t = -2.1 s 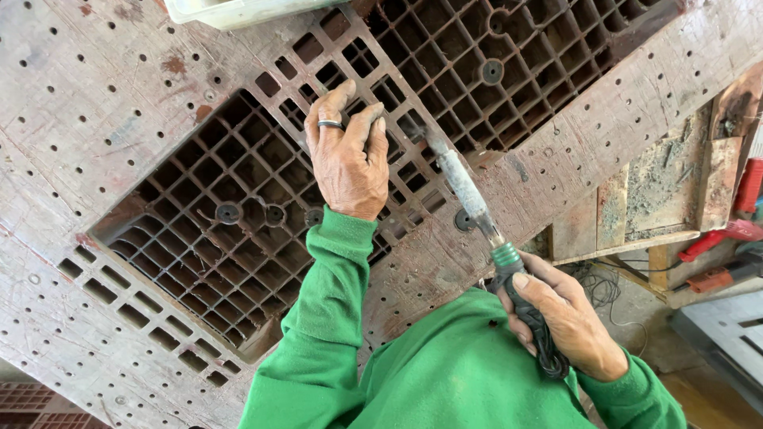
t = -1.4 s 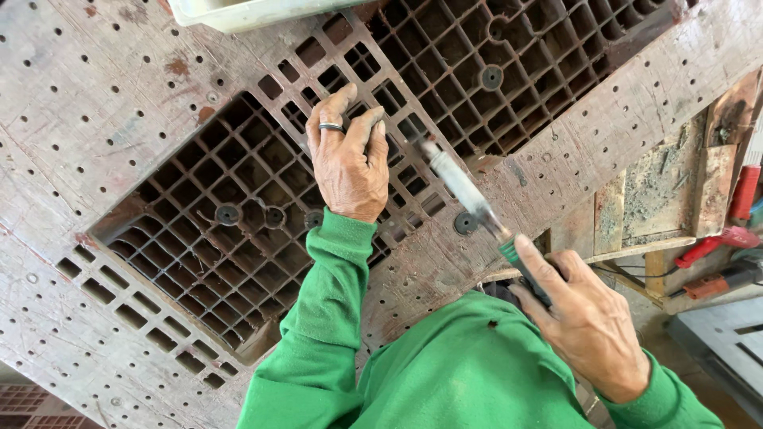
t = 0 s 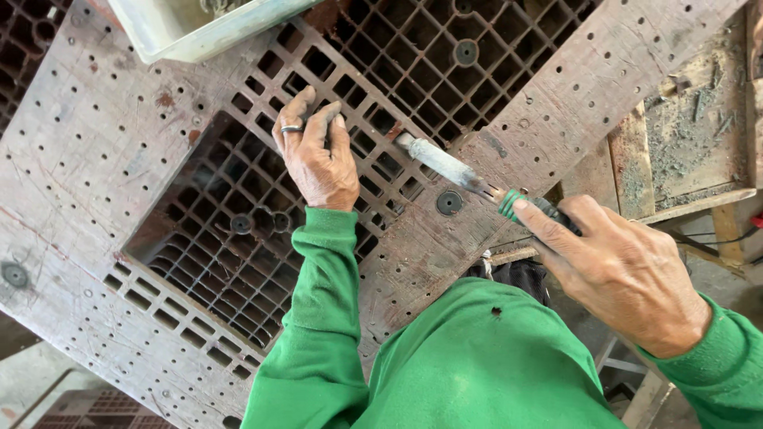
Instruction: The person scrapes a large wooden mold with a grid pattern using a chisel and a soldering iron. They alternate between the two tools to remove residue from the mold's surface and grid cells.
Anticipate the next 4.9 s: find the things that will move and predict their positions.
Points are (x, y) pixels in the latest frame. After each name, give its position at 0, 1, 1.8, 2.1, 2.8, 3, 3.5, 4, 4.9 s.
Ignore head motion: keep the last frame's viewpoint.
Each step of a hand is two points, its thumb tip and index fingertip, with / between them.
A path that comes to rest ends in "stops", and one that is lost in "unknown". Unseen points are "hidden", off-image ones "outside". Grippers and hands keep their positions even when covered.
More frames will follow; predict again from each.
soldering iron with green and black handle: (494, 194) (464, 256) (465, 250) (470, 245) (468, 230) (460, 229) (440, 245) (427, 260) (434, 251)
left hand: (341, 122)/(337, 110) (360, 81)/(360, 71) (355, 82)/(353, 70) (308, 126)/(279, 106) (327, 150)/(322, 167) (315, 157)/(285, 147) (403, 73)/(370, 78) (418, 67)/(367, 78) (422, 67)/(372, 81)
right hand: (544, 256)/(521, 200) (464, 314)/(498, 282) (465, 300)/(497, 269) (476, 294)/(502, 261) (485, 276)/(501, 234) (478, 272)/(494, 231) (447, 289)/(469, 252) (423, 303)/(452, 274) (428, 293)/(463, 262)

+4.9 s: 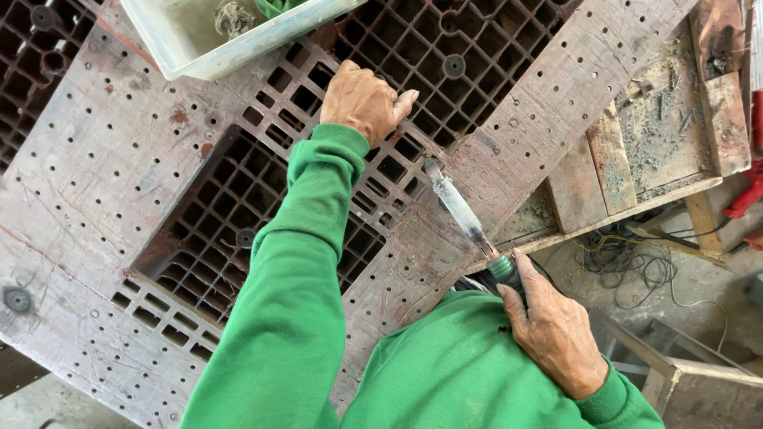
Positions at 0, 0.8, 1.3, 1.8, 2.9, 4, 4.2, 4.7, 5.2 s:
soldering iron with green and black handle: (490, 251) (489, 226) (490, 217) (498, 230) (460, 229) (470, 205) (467, 206) (467, 206) (466, 199)
left hand: (417, 97)/(374, 124) (396, 75)/(366, 99) (382, 80)/(350, 111) (392, 95)/(366, 120) (398, 72)/(356, 103) (392, 69)/(353, 103) (394, 68)/(356, 99) (392, 69)/(352, 105) (392, 70)/(351, 105)
right hand: (501, 292)/(521, 252) (513, 269)/(524, 222) (511, 252)/(521, 203) (523, 269)/(531, 226) (477, 272)/(468, 273) (493, 247)/(494, 200) (491, 246)/(486, 191) stops

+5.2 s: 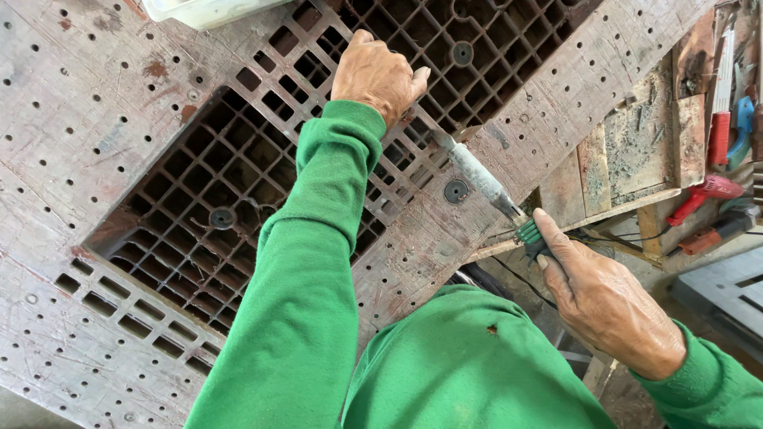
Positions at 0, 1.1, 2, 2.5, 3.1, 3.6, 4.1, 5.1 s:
soldering iron with green and black handle: (517, 218) (532, 210) (530, 186) (556, 213) (525, 194) (530, 193) (549, 198) (521, 240)
left hand: (429, 71)/(380, 106) (433, 69)/(384, 101) (439, 66)/(390, 98) (436, 65)/(387, 92) (436, 67)/(383, 97) (436, 68)/(383, 97) (431, 69)/(382, 98) (437, 73)/(387, 102)
right hand: (545, 268)/(543, 208) (564, 270)/(565, 208) (630, 241)/(565, 186) (641, 288)/(595, 216) (617, 250)/(560, 201) (613, 247)/(562, 201) (628, 262)/(591, 201) (556, 298)/(535, 258)

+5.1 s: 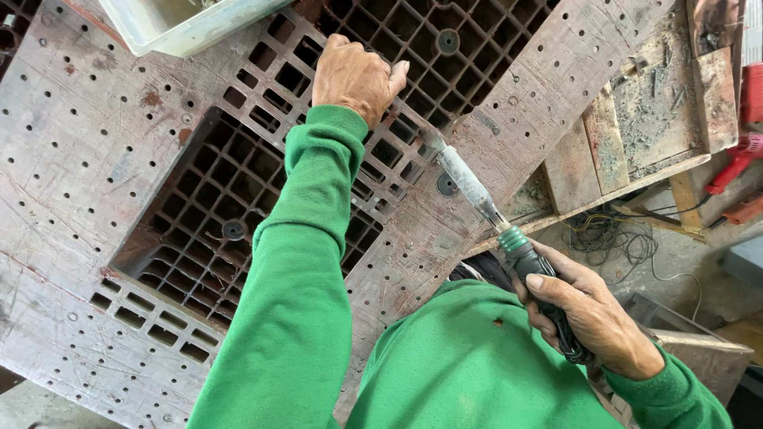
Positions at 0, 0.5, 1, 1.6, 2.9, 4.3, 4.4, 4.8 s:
soldering iron with green and black handle: (501, 224) (493, 229) (504, 221) (507, 256) (491, 286) (529, 235) (532, 228) (525, 211)
left hand: (410, 65)/(367, 98) (421, 65)/(378, 94) (422, 60)/(379, 91) (414, 60)/(373, 92) (343, 244)/(338, 240) (364, 235)/(339, 227) (366, 225)/(331, 216) (355, 160)/(324, 140)
right hand: (534, 280)/(518, 243) (528, 281)/(508, 253) (534, 276)/(514, 243) (535, 329)/(538, 274) (527, 316)/(519, 278) (578, 255)/(551, 225) (583, 251)/(554, 219) (602, 236)/(550, 198)

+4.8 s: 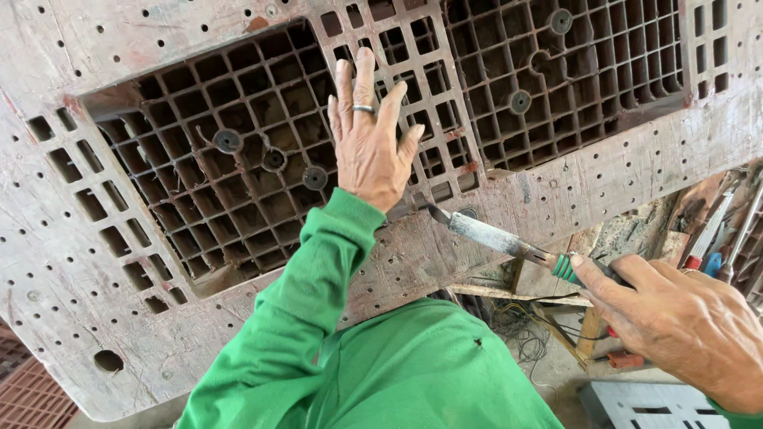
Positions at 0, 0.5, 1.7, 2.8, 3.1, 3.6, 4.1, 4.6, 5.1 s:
soldering iron with green and black handle: (545, 259) (538, 242) (534, 255) (527, 240) (522, 242) (503, 271) (483, 285) (467, 278) (470, 276)
left hand: (416, 124)/(401, 86) (412, 113)/(396, 67) (406, 119)/(396, 62) (412, 97)/(386, 43) (468, 59)/outside (469, 60)/outside (458, 60)/outside (459, 58)/(435, 4) (451, 60)/(425, 13)
right hand: (608, 313)/(577, 256) (597, 280)/(568, 239) (583, 288)/(563, 250) (578, 283)/(555, 238) (570, 285)/(549, 240) (531, 312)/(532, 276) (490, 345)/(498, 296) (480, 326)/(486, 289) (480, 324)/(495, 274)

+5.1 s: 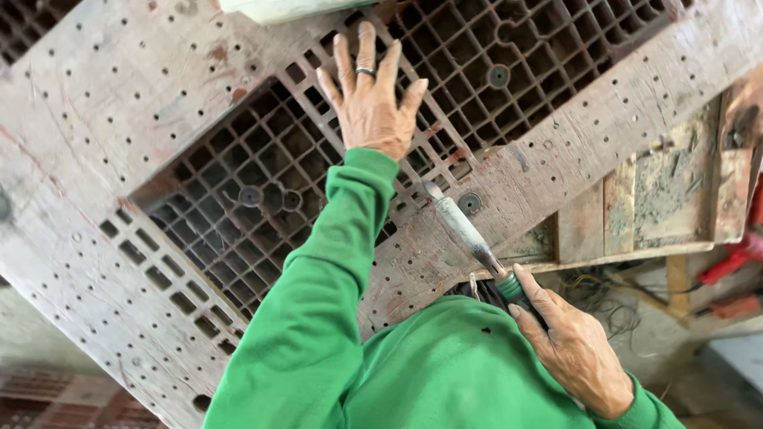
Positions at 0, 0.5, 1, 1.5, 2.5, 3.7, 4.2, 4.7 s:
soldering iron with green and black handle: (497, 271) (491, 260) (496, 269) (494, 272) (511, 258) (504, 253) (504, 253) (496, 277)
left hand: (429, 79)/(396, 44) (411, 146)/(380, 85) (407, 149)/(386, 90) (414, 144)/(394, 86) (421, 115)/(389, 78) (402, 110)/(366, 102) stops
right hand: (516, 315)/(521, 264) (510, 307)/(513, 250) (516, 314)/(517, 272) (510, 313)/(514, 271) (537, 299)/(531, 246) (540, 292)/(520, 238) (540, 291)/(508, 240) (519, 337)/(509, 270)

